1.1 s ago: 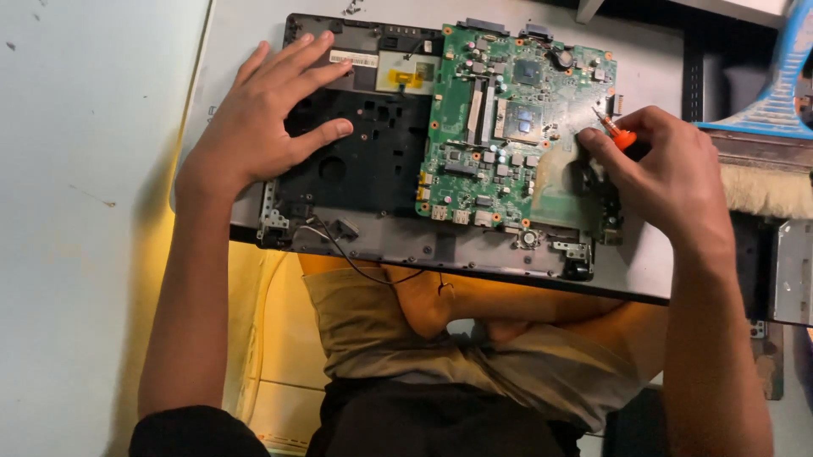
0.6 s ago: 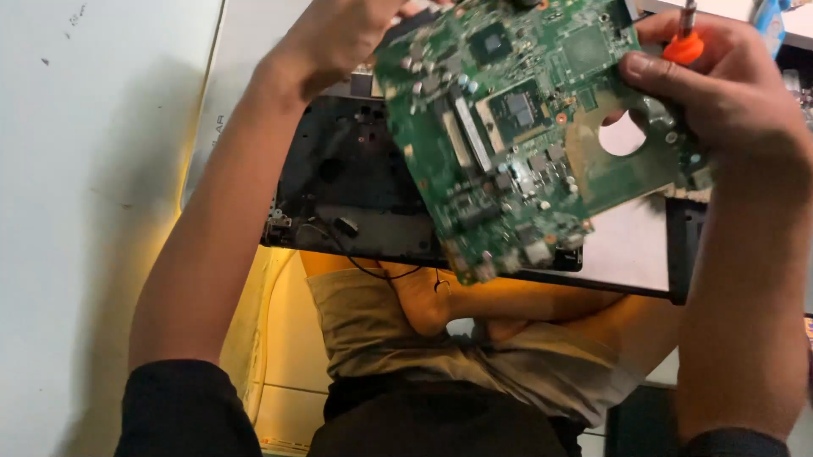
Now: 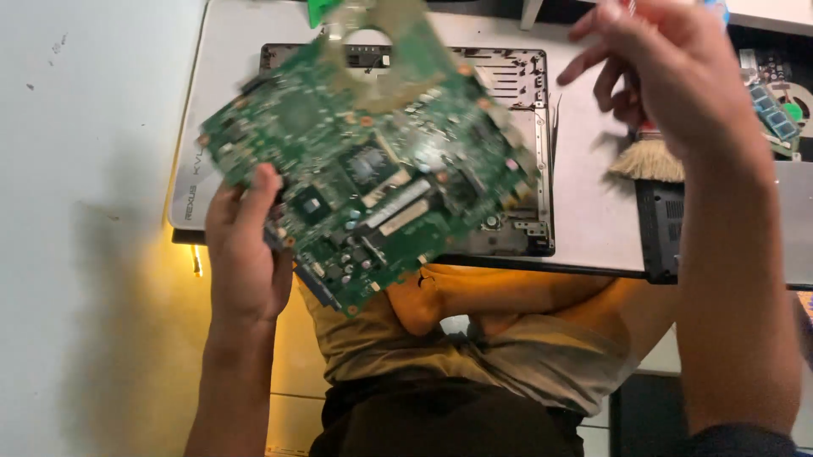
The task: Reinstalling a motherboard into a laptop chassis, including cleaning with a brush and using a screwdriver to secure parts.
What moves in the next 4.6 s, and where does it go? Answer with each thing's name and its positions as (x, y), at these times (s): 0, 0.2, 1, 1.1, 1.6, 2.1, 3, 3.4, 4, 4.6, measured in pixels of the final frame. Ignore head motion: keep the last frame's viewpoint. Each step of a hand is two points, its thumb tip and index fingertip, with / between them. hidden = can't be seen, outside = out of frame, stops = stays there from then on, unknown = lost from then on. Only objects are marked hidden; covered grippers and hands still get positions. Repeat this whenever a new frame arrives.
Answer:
green laptop motherboard: (368, 159) (280, 171) (541, 180) (532, 178) (499, 142) (524, 165) (331, 84) (360, 113) (355, 97) (388, 133)
orange-handled screwdriver: (639, 25) (588, 146) hidden hidden hidden (571, 41) (472, 90) (491, 55) (495, 83) (496, 80)
open black laptop chassis: (406, 150) (406, 150) (406, 150) (406, 150) (406, 155) (430, 164) (417, 162) stops
left hand: (269, 169)/(278, 156) (198, 215)/(210, 219) (312, 276)/(339, 276) (253, 241)/(261, 226) (275, 234)/(253, 188) (287, 122)/(299, 107) (263, 114)/(237, 96) (236, 142)/(253, 158) (280, 106)/(265, 88) (311, 116)/(296, 93)
right hand: (600, 22)/(572, 55) (562, 126)/(542, 136) (633, 153)/(640, 149) (624, 147)/(634, 142) (553, 36)/(547, 22) (546, 55)/(535, 57) (471, 48)/(459, 49) (460, 59)/(460, 52) (475, 74)/(457, 79) (447, 91)/(451, 66)

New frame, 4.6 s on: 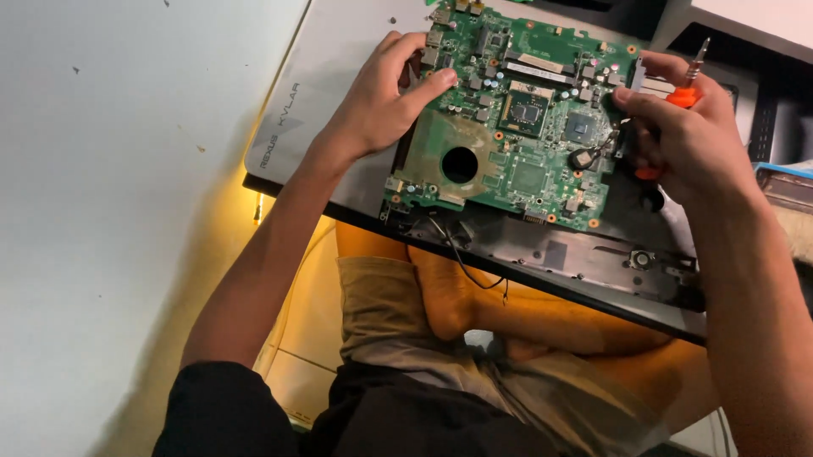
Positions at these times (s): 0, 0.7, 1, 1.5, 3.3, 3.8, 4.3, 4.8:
green laptop motherboard: (521, 121) (498, 118) (507, 116) (515, 111) (501, 108) (504, 113) (499, 119) (499, 119)
orange-handled screwdriver: (682, 99) (635, 97) (649, 91) (654, 91) (649, 106) (669, 96) (642, 112) (637, 115)
left hand: (448, 77)/(427, 41) (430, 76)/(414, 22) (432, 75)/(419, 26) (432, 78)/(422, 24) unknown
right hand: (614, 94)/(627, 65) (578, 107)/(612, 43) (592, 88)/(616, 41) (588, 96)/(641, 35) (592, 110)/(606, 64) (602, 107)/(647, 32) (583, 132)/(610, 73) (585, 129)/(612, 70)

